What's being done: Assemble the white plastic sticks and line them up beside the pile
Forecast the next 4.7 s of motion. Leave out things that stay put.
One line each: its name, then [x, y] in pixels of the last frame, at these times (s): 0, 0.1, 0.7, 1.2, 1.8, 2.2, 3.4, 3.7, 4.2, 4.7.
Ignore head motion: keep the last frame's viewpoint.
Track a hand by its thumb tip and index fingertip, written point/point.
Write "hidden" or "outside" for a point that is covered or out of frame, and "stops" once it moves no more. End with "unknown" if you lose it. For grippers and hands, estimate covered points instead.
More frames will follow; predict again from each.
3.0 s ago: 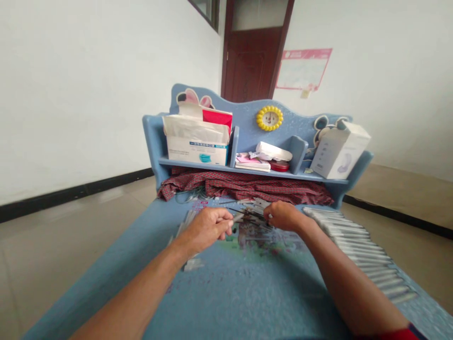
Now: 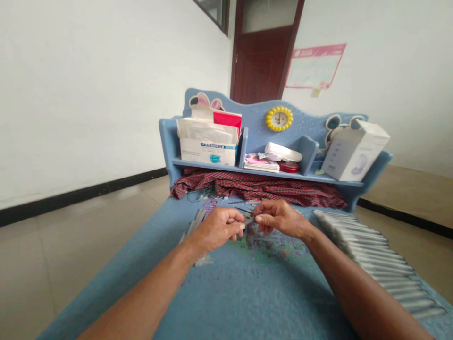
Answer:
white translucent plastic pen barrel: [248, 221] [248, 222] [248, 224] [249, 224] [249, 225] [248, 226] [243, 235] [246, 223] [245, 220] [234, 211]
left hand: [244, 228]/[246, 229] [245, 228]/[245, 228] [244, 229]/[246, 230] [245, 232]/[247, 232] [245, 232]/[246, 233] [243, 229]/[247, 231] [210, 244]/[212, 249] [224, 233]/[227, 232] [227, 223]/[229, 221] [219, 198]/[215, 203]
right hand: [255, 218]/[256, 225] [255, 219]/[256, 224] [254, 217]/[262, 228] [252, 217]/[263, 230] [252, 221]/[261, 230] [250, 223]/[259, 231] [262, 231]/[272, 237] [266, 220]/[274, 230] [265, 219]/[271, 230] [248, 223]/[253, 233]

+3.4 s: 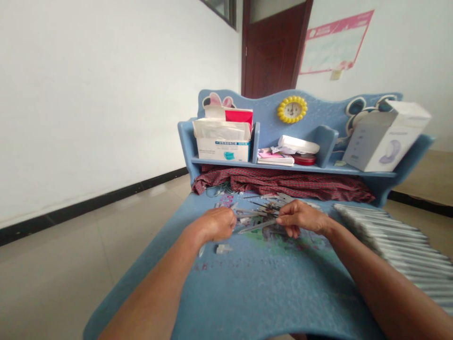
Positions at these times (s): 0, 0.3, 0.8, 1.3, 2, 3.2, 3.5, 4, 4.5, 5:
white translucent plastic pen barrel: [258, 226] [261, 214] [260, 212] [249, 203] [247, 208] [319, 222] [442, 283] hidden hidden hidden
left hand: [228, 232]/[230, 237] [240, 223]/[243, 223] [242, 214]/[244, 212] [233, 191]/[230, 196] [236, 193]/[239, 194] [259, 198]/[258, 201] [267, 214]/[264, 214] [266, 215]/[264, 215] [264, 215]/[259, 217] [257, 215]/[255, 217]
right hand: [276, 222]/[287, 228] [280, 212]/[289, 221] [279, 211]/[286, 221] [262, 214]/[268, 224] [261, 219]/[267, 229] [348, 227]/[342, 228] outside unknown

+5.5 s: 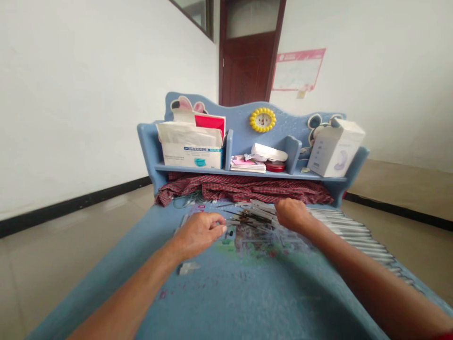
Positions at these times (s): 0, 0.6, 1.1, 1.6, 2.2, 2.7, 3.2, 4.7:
white translucent plastic pen barrel: [228, 223] [235, 219] [229, 219] [229, 222] [234, 225] [236, 230] [241, 223] [213, 243]
left hand: [227, 228]/[227, 230] [230, 225]/[236, 221] [224, 223]/[229, 221] [227, 228]/[231, 226] [232, 232]/[237, 231] [234, 236]/[240, 236] [240, 239]/[248, 241] [232, 217]/[235, 202]
right hand: [279, 212]/[280, 212] [245, 215]/[247, 218] [276, 222]/[272, 220] [287, 223]/[290, 228] [287, 225]/[290, 229] [286, 226]/[289, 230] [256, 226]/[250, 224] [288, 217]/[285, 218]

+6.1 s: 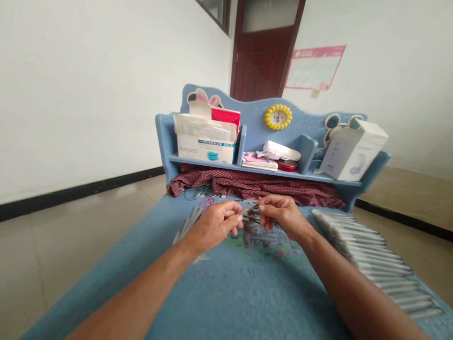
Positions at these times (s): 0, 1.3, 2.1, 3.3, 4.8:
white translucent plastic pen barrel: [241, 213] [245, 222] [248, 224] [239, 216] [247, 224]
thin black pen refill: [253, 208] [252, 215] [253, 220] hidden hidden
left hand: [242, 218]/[244, 218] [245, 226]/[247, 229] [243, 233]/[248, 232] [240, 217]/[239, 221] [245, 228]/[247, 230]
right hand: [259, 208]/[257, 210] [254, 218]/[254, 221] [254, 224]/[261, 234] [246, 232]/[247, 234] [284, 225]/[280, 228]

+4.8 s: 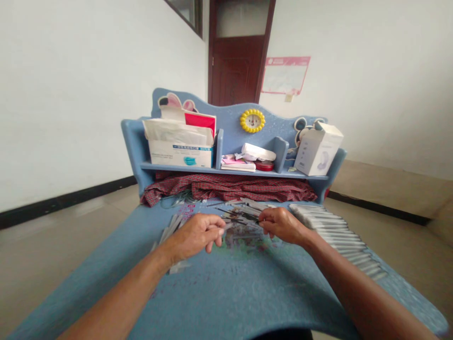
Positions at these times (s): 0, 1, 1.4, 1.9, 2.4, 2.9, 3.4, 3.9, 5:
white translucent plastic pen barrel: [226, 227] [231, 237] [231, 238] [232, 239] [229, 234] [228, 234] [232, 235] stops
left hand: [224, 231]/[227, 233] [231, 242]/[232, 247] [229, 245]/[231, 250] [229, 247]/[232, 252] [229, 238]/[231, 238] [227, 238]/[229, 240] [229, 239]/[231, 240] [230, 241]/[231, 241] [230, 242]/[234, 244]
right hand: [263, 223]/[260, 227] [246, 234]/[244, 238] [246, 237]/[248, 240] [243, 242]/[241, 245] [239, 235]/[238, 230] [234, 232]/[236, 238] [237, 233]/[239, 239] [236, 234]/[241, 244] [234, 235]/[240, 243]

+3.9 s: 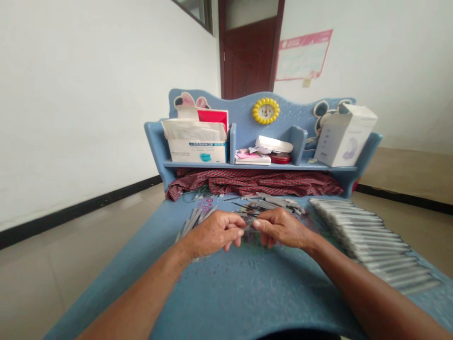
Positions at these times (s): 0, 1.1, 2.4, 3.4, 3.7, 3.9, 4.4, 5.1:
white translucent plastic pen barrel: [248, 228] [246, 229] [226, 256] [230, 251] [235, 248] [233, 247] [237, 218] [233, 217]
left hand: [245, 233]/[247, 233] [245, 234]/[250, 237] [212, 247]/[208, 244] [197, 257]/[207, 256] [200, 253]/[206, 256] [204, 252]/[210, 253] [218, 209]/[215, 211] [221, 203]/[215, 208]
right hand: [251, 227]/[257, 237] [250, 228]/[256, 235] [251, 255]/[256, 261] [254, 251]/[260, 258] [257, 247]/[262, 255] [256, 247]/[261, 254] [254, 228]/[259, 237] [252, 230]/[250, 236]

